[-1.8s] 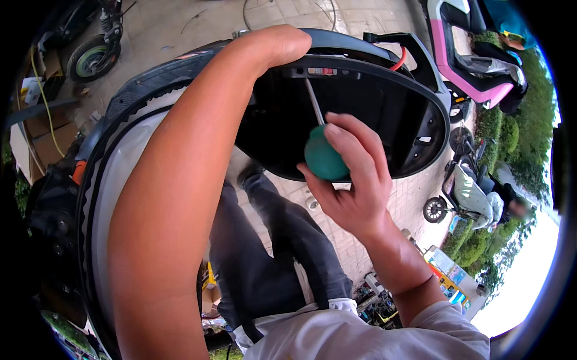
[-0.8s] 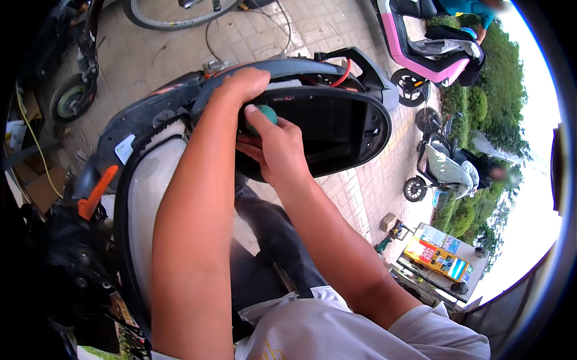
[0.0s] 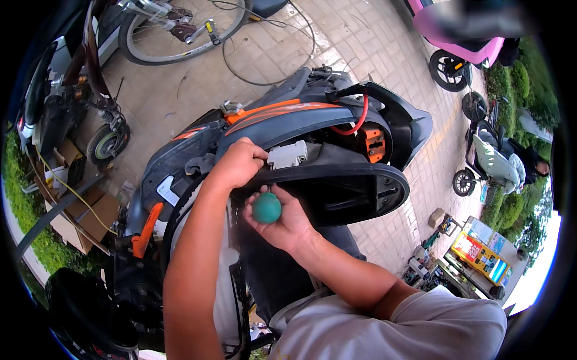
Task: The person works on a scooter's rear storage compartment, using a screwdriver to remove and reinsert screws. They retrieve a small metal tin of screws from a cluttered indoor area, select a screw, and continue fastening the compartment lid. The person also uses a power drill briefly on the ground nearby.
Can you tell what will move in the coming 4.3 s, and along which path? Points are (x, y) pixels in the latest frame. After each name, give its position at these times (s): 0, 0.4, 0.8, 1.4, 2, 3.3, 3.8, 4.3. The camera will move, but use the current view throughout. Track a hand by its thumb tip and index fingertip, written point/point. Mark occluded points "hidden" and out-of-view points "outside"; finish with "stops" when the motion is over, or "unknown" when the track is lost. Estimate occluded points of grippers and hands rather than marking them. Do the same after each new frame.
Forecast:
right hand: (271, 183)/(265, 189) (275, 183)/(270, 187) (277, 182)/(270, 187) (283, 192)/(268, 193) (289, 197)/(263, 198) (272, 231)/(257, 219) (282, 232)/(276, 222) (279, 225)/(268, 216)

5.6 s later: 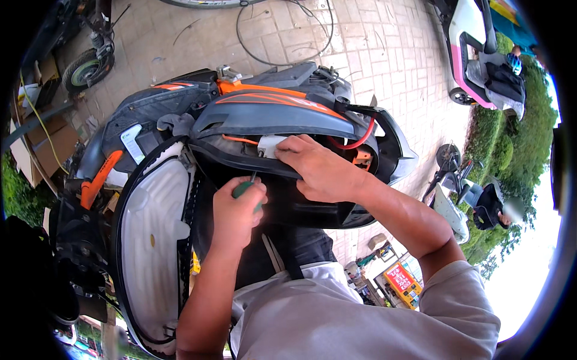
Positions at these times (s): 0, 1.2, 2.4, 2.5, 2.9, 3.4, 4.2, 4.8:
screwdriver with green ball handle: (245, 191) (243, 187) (240, 191) (235, 202) (266, 240) (278, 227) (284, 200) (292, 197)
thick red cable: (362, 140) (362, 140) (362, 140) (362, 140) (365, 155) (353, 152) (334, 147) hidden
left hand: (261, 186)/(261, 183) (255, 185)/(252, 189) (249, 192)/(238, 196) (248, 205)/(241, 208) (265, 241)/(264, 232) (276, 242)/(255, 215) (283, 216)/(258, 184) (282, 215)/(256, 182)
right hand: (304, 178)/(279, 154) (290, 176)/(288, 162) (356, 142)/(356, 141) (373, 135)/(369, 142) (362, 145)/(360, 148) (332, 152)/(330, 149) (329, 152)/(331, 151) (337, 154)/(334, 151)

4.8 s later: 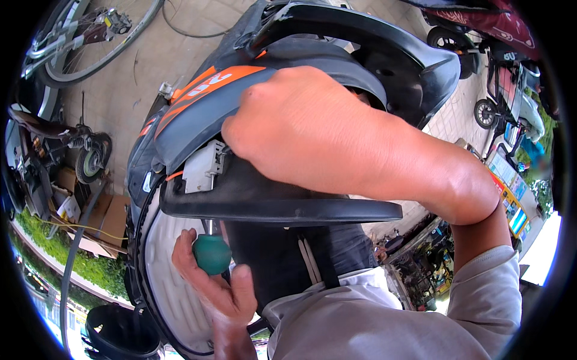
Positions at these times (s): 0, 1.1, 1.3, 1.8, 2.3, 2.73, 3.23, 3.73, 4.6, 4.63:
left hand: (226, 263)/(184, 235) (228, 263)/(183, 234) (224, 260)/(180, 235) (197, 265)/(189, 244) (216, 278)/(186, 248) (218, 269)/(175, 239) (227, 268)/(187, 244) (191, 243)/(160, 217) (195, 169)/(191, 153) (193, 172)/(189, 154)
right hand: (267, 143)/(265, 137) (262, 152)/(257, 147) (262, 157)/(247, 146) (274, 154)/(254, 144) (266, 157)/(250, 147) (262, 159)/(249, 150) (250, 165)/(239, 156) (272, 137)/(266, 128) (237, 152)/(233, 139) (234, 154)/(229, 140)

